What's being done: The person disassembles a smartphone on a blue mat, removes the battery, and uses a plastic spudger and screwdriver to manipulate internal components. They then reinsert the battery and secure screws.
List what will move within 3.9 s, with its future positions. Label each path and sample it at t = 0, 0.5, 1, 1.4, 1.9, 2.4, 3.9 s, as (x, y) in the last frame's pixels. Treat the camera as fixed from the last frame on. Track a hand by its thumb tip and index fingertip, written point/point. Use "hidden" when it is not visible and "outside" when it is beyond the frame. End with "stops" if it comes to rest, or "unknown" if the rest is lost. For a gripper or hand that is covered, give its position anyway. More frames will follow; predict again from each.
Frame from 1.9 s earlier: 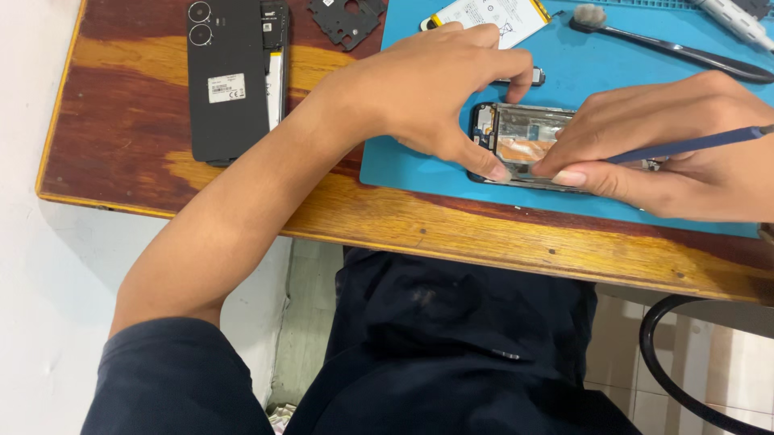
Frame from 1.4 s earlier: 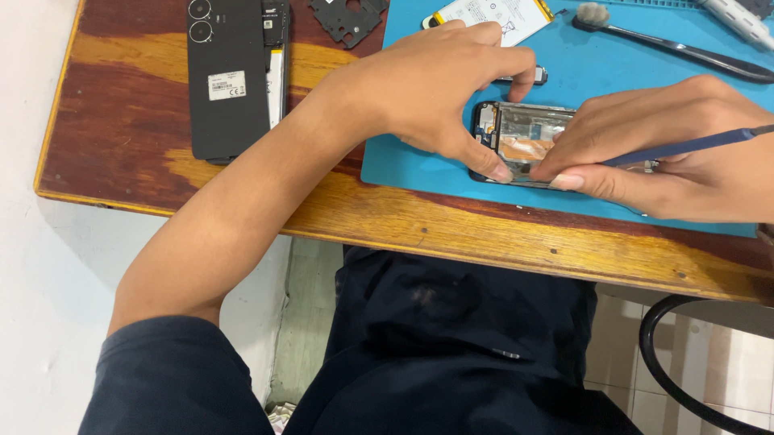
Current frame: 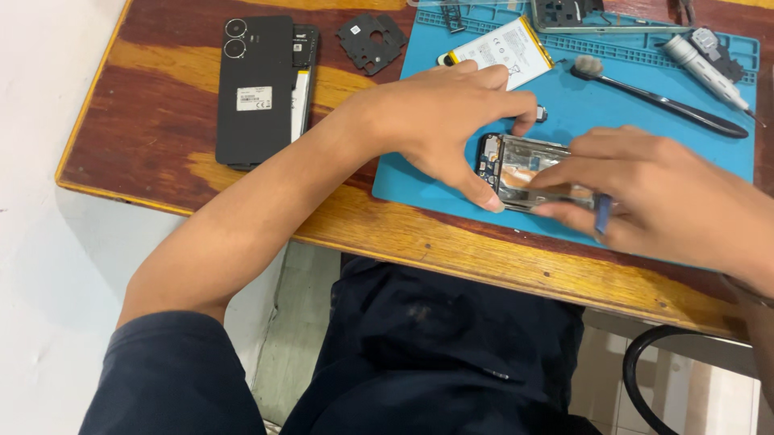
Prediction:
opened smartphone chassis: (550, 179) (542, 174) (543, 174) (545, 173) (546, 173) (542, 174) (536, 173)
blue plastic spudger: (602, 214) (564, 198) (559, 196) (549, 189) (567, 204) (574, 218) (557, 191)
right hand: (544, 223)/(537, 188) (526, 218)/(518, 194) (538, 214)/(522, 192) (544, 204)/(527, 184) (549, 228)/(518, 197) (561, 225)/(518, 204) (543, 216)/(514, 196)

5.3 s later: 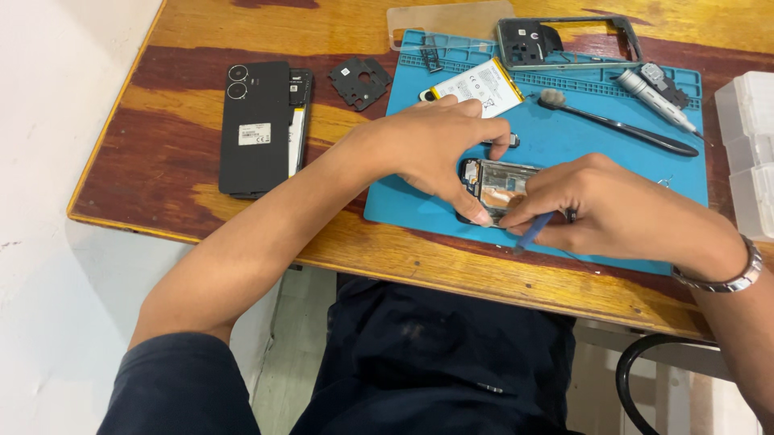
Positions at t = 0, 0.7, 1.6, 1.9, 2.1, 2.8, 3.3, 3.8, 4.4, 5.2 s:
opened smartphone chassis: (520, 196) (522, 198) (539, 196) (540, 196) (538, 194) (549, 195) stops
blue plastic spudger: (535, 230) (535, 240) (557, 218) (556, 218) (551, 218) (565, 198) (583, 186) (578, 181) (570, 189) (558, 195)
left hand: (475, 228)/(489, 160) (476, 230)/(484, 159) (490, 228)/(491, 152) (494, 225)/(495, 150) (497, 227)/(494, 149) (513, 228)/(495, 148) stops
right hand: (533, 243)/(506, 227) (540, 251)/(505, 226) (558, 243)/(542, 222) (567, 249)/(551, 210) (570, 250)/(557, 218) (571, 234)/(564, 211) (606, 241)/(627, 215) (576, 227)/(596, 212) (563, 234)/(580, 211) (553, 230)/(552, 210)

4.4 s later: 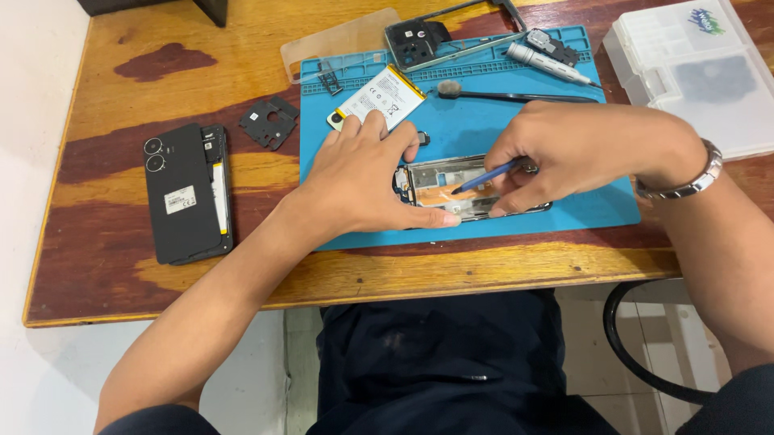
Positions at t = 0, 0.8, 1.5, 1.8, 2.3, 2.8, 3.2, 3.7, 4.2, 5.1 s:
opened smartphone chassis: (472, 190) (470, 189) (461, 193) (463, 193) (472, 192) (476, 186) (416, 87) (421, 138) (419, 172) (421, 174)
blue plastic spudger: (489, 175) (477, 185) (455, 191) (449, 191) (476, 127) (497, 96) (514, 39) (490, 75) (504, 49) (511, 58)
left hand: (445, 231)/(404, 159) (442, 230)/(402, 159) (413, 216)/(403, 164) (420, 191)/(404, 164) (453, 202)/(415, 156) (460, 228)/(460, 147) (433, 132)/(384, 76) (397, 91)/(395, 56) (432, 124)/(425, 83) (438, 130)/(434, 83)
right hand: (492, 221)/(505, 193) (480, 221)/(477, 200) (454, 226)/(470, 206) (445, 232)/(472, 209) (474, 168)/(490, 129) (491, 124)/(505, 99) (479, 75)/(473, 63) (455, 129)/(445, 115) (479, 78)/(468, 123) (471, 90)/(480, 124)

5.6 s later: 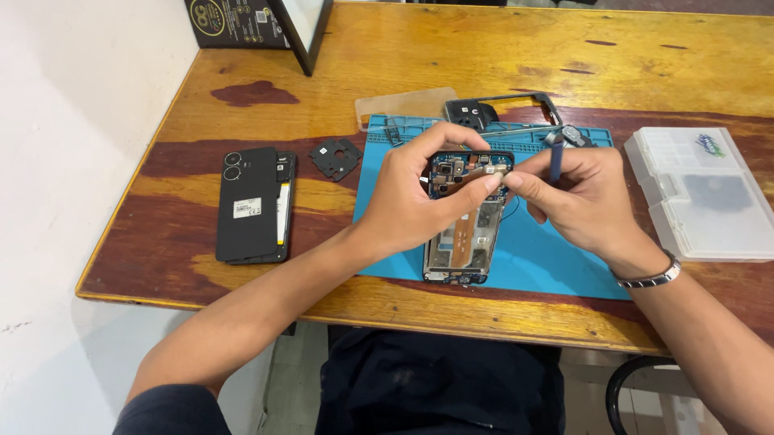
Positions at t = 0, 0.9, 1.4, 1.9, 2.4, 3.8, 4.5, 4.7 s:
opened smartphone chassis: (466, 219) (453, 219) (449, 224) (450, 222) (452, 228) stops
blue plastic spudger: (556, 161) (556, 209) (552, 211) (557, 183) (562, 163) (547, 156) stops
left hand: (495, 183)/(486, 148) (479, 171)/(481, 138) (477, 172)/(484, 150) (480, 169)/(484, 142) (487, 174)/(495, 158) (492, 185)/(498, 167) (490, 177)/(501, 150) (485, 177)/(495, 153)
right hand: (512, 175)/(513, 184) (501, 180)/(504, 169) (499, 189)/(504, 180) (498, 191)/(498, 191) (506, 193)/(511, 196) (507, 194)/(511, 198) (510, 187)/(509, 191) (508, 189)/(510, 191)

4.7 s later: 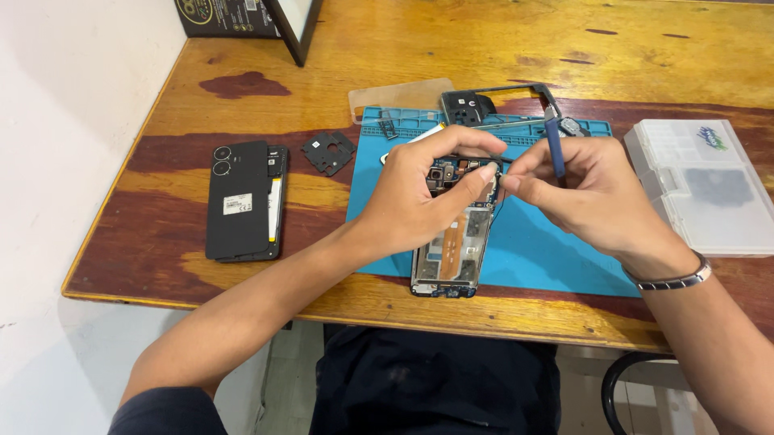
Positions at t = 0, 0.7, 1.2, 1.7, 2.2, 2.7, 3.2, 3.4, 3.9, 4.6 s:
opened smartphone chassis: (453, 228) (454, 230) (453, 231) (451, 231) (456, 222) (457, 222) (461, 218) (462, 218) (458, 222) (454, 212)
blue plastic spudger: (555, 147) (548, 146) (548, 145) (547, 145) (552, 137) (543, 141) (535, 153) (534, 154) (524, 156) (524, 196)
left hand: (487, 173)/(498, 147) (489, 178)/(499, 151) (493, 180)/(497, 152) (492, 179)/(481, 149) (487, 171)/(473, 143) (490, 166)/(477, 140) (483, 162)/(490, 131) (481, 162)/(490, 134) (492, 166)/(495, 142) (469, 147)/(482, 130)
right hand: (510, 184)/(512, 186) (509, 181)/(508, 188) (513, 185)/(512, 186) (510, 183)/(510, 191) (510, 173)/(509, 184) (507, 178)/(509, 183) (502, 175)/(502, 168) (502, 178)/(507, 173) (495, 189)/(501, 185) (490, 181)/(491, 147)

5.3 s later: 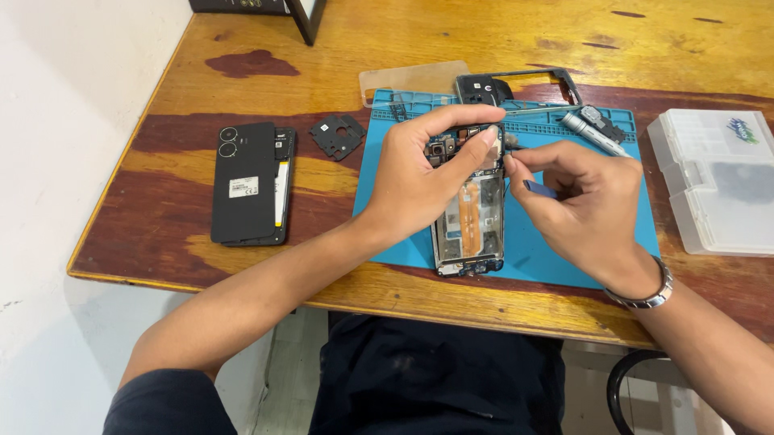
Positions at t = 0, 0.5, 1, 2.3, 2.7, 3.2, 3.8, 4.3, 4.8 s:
blue plastic spudger: (539, 190) (542, 175) (553, 164) (558, 162) (574, 148) (583, 139) (584, 129) (576, 128) (554, 159)
left hand: (491, 140)/(501, 114) (496, 145)/(500, 118) (484, 131)/(499, 114) (491, 151)/(503, 124) (496, 156)/(509, 128) (499, 160)/(513, 130) (498, 155)/(476, 120) (496, 153)/(475, 117) (493, 151)/(475, 119)
right hand: (510, 164)/(517, 159) (506, 168)/(509, 158) (509, 162)/(511, 141) (512, 157)/(511, 141) (518, 158)/(517, 155) (524, 160)/(523, 162) (523, 159)/(520, 166) (521, 160)/(516, 159) (513, 163)/(515, 160)

